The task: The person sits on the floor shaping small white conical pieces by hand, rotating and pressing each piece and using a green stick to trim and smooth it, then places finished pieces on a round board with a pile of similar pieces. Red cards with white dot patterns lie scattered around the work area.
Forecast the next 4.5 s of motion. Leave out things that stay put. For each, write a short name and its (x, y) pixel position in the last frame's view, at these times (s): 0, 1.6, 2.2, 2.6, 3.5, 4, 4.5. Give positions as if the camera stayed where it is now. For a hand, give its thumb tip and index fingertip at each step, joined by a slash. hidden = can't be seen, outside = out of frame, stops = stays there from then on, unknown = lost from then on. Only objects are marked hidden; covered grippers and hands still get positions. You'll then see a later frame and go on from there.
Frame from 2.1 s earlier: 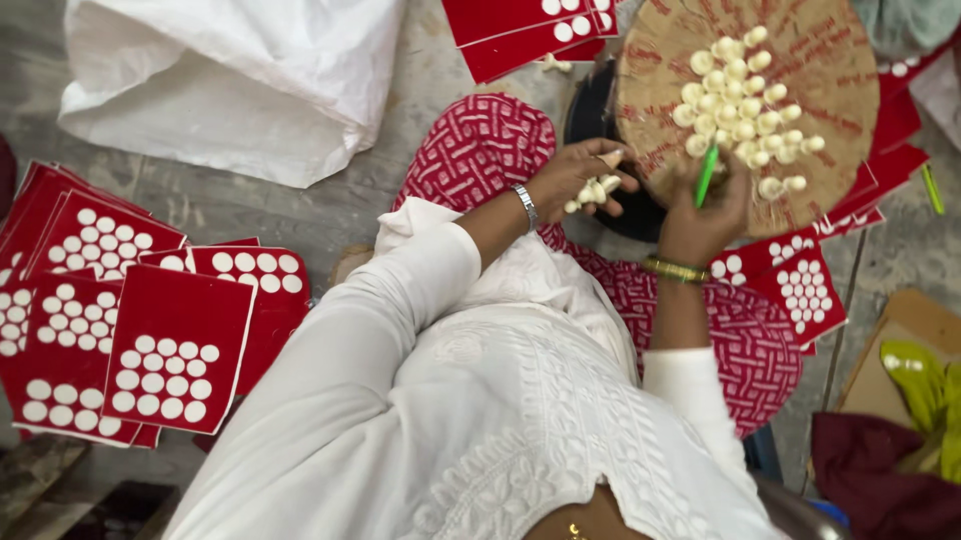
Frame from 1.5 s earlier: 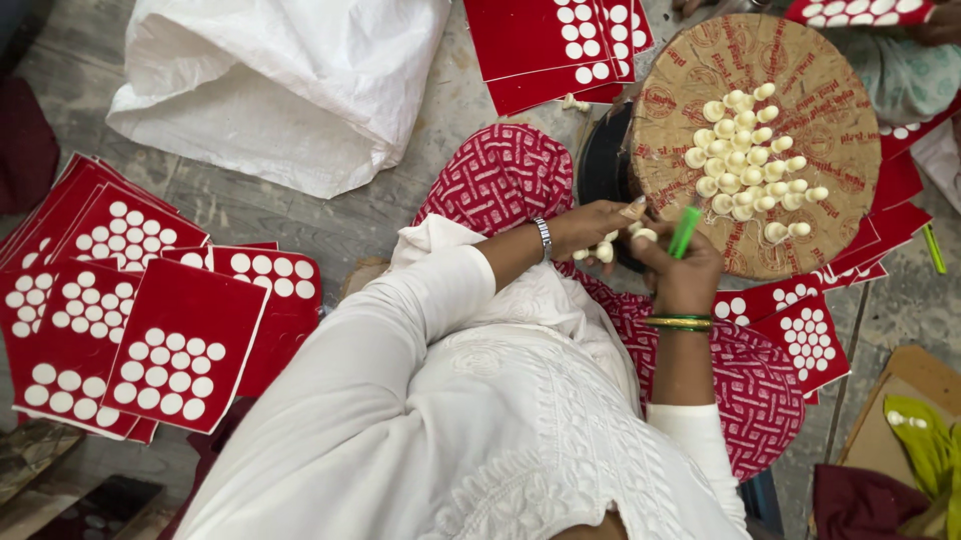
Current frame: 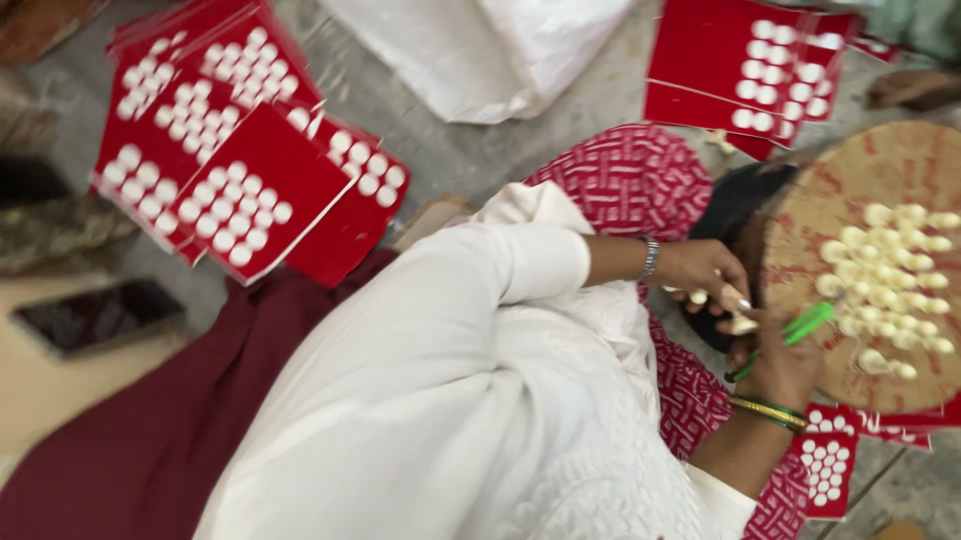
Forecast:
green utility knife: (803, 326) (719, 307) (804, 319) (809, 359) (843, 395) (844, 396) (827, 397)
handful of cream chess pieces: (694, 297) (669, 301) (702, 293) (706, 322) (747, 347) stops
cream chess piece: (740, 321) hidden (747, 292) (753, 334) (794, 361) (804, 364) (803, 368)
left hand: (738, 309)/(741, 308) (715, 256)/(728, 278) (744, 287)/(733, 298) (739, 325)/(742, 319) (780, 356)/(779, 348) (784, 357)/(787, 350) (785, 365)/(788, 354)
right hand: (772, 305)/(752, 313) (690, 302)/(707, 295) (770, 293)/(759, 293) (763, 328)/(762, 347) (816, 359)/(802, 359) (831, 368)/(809, 365) (827, 365)/(812, 364)

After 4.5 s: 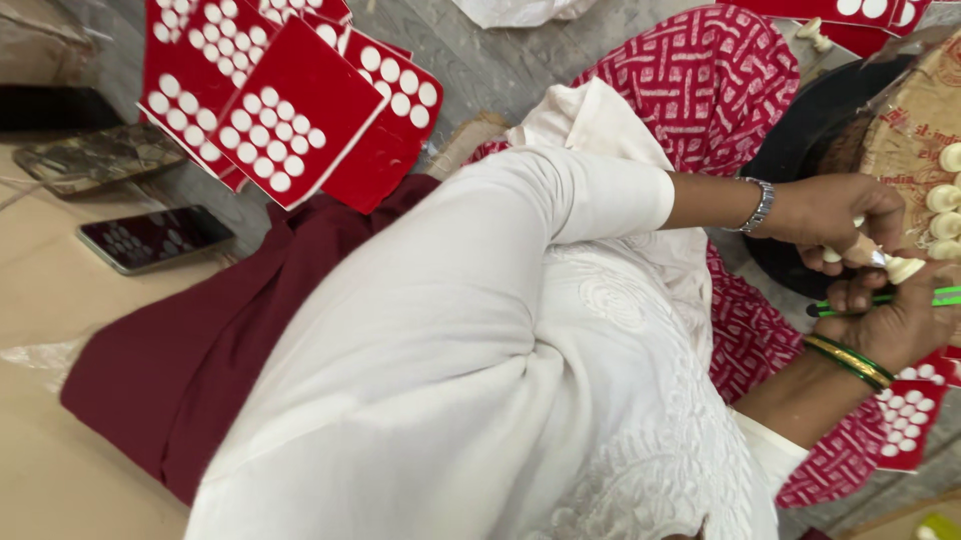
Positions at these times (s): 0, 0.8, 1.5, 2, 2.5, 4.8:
green utility knife: (928, 299) (909, 303) (914, 325) (902, 309) (945, 301) hidden
handful of cream chess pieces: (833, 252) (813, 266) (787, 226) hidden hidden hidden
cream chess piece: (899, 267) (878, 277) (954, 297) (935, 280) (903, 267) hidden
left hand: (875, 264)/(881, 252) (853, 277)/(858, 264) (855, 220)/(839, 218) unknown
right hand: (935, 261)/(912, 261) (919, 279)/(881, 268) outside/(948, 308) (960, 294)/(934, 291) (954, 271)/(941, 265) (890, 298)/(865, 299)

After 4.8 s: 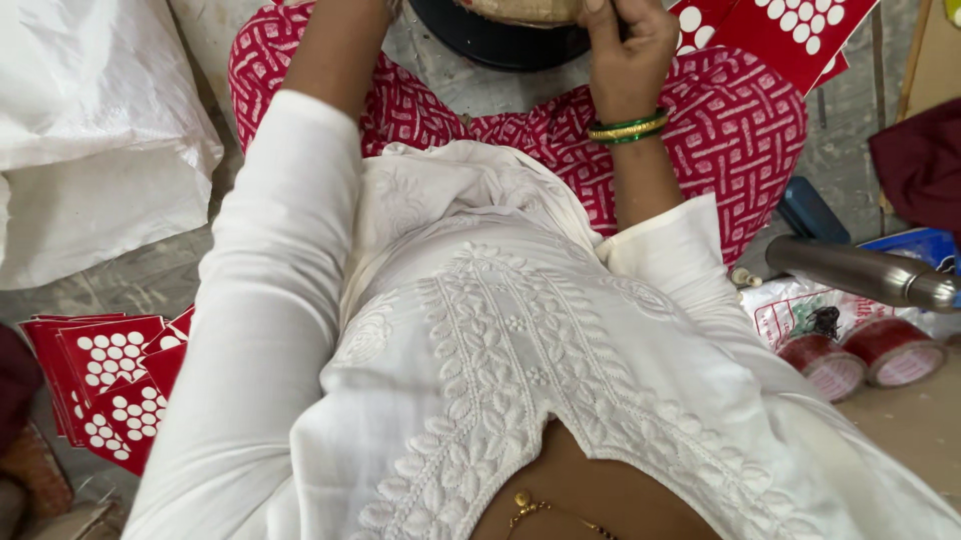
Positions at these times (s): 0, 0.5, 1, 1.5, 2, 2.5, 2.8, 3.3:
green utility knife: hidden (607, 15) (535, 94) (547, 119) (545, 107) (529, 66) (518, 39) (497, 29)
right hand: outside/(587, 14) (581, 4)/(580, 24) (522, 46)/(513, 66) (533, 46)/(533, 66) (530, 39)/(524, 53) (500, 24)/(508, 54) (487, 13)/(503, 34) (472, 47)/(469, 34)

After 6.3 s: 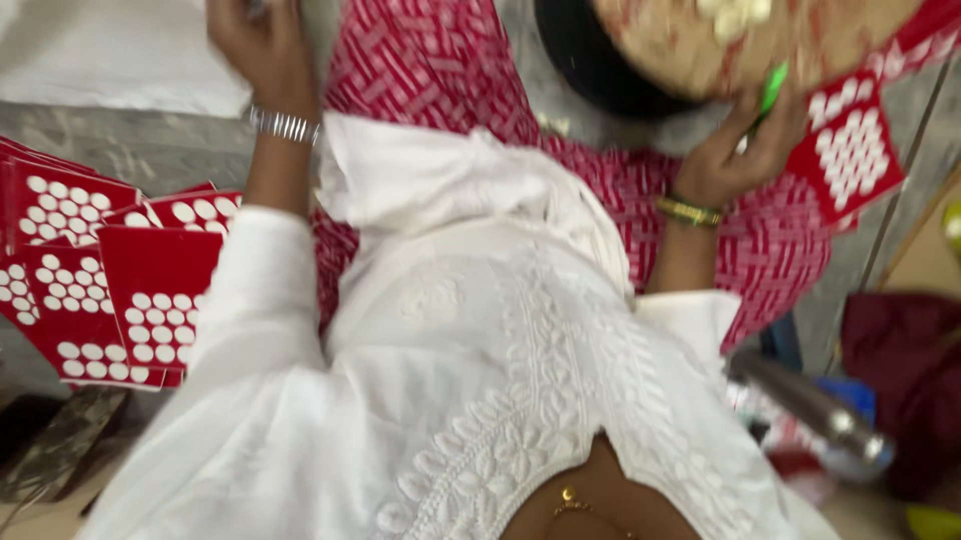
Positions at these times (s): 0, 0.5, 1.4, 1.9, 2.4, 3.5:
green utility knife: (770, 93) (730, 51) (726, 37) (723, 34) (734, 46) (619, 118)
left hand: outside/(249, 4) outside outside outside outside (579, 118)/(578, 81)
right hand: (754, 94)/(783, 72) (711, 51)/(715, 43) (709, 35)/(716, 32) (702, 33)/(715, 29) (715, 50)/(721, 38) (578, 137)/(582, 115)

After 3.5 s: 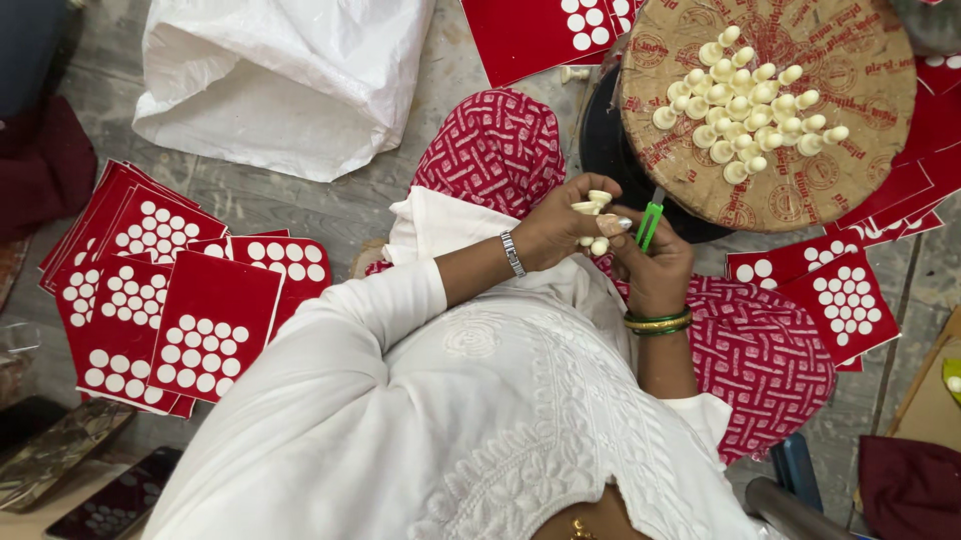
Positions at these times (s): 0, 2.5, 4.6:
green utility knife: (649, 225) (680, 261) (665, 213)
handful of cream chess pieces: (595, 225) (578, 239) (602, 200)
left hand: (614, 221)/(615, 195) (599, 228)/(607, 228) (616, 193)/(637, 189)
right hand: (613, 234)/(618, 219) (642, 233)/(643, 234) (636, 191)/(640, 182)

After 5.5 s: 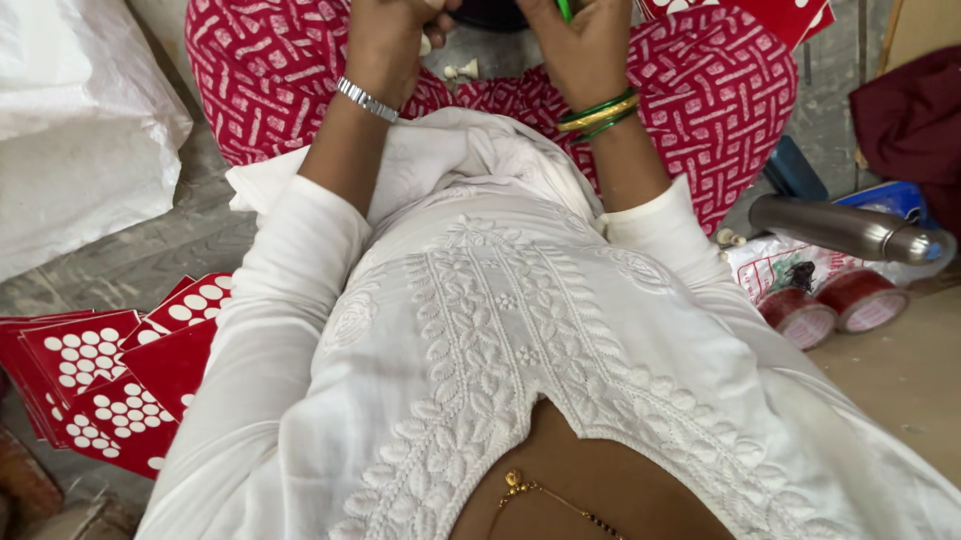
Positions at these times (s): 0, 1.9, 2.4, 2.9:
handful of cream chess pieces: (428, 30) hidden (477, 27) hidden

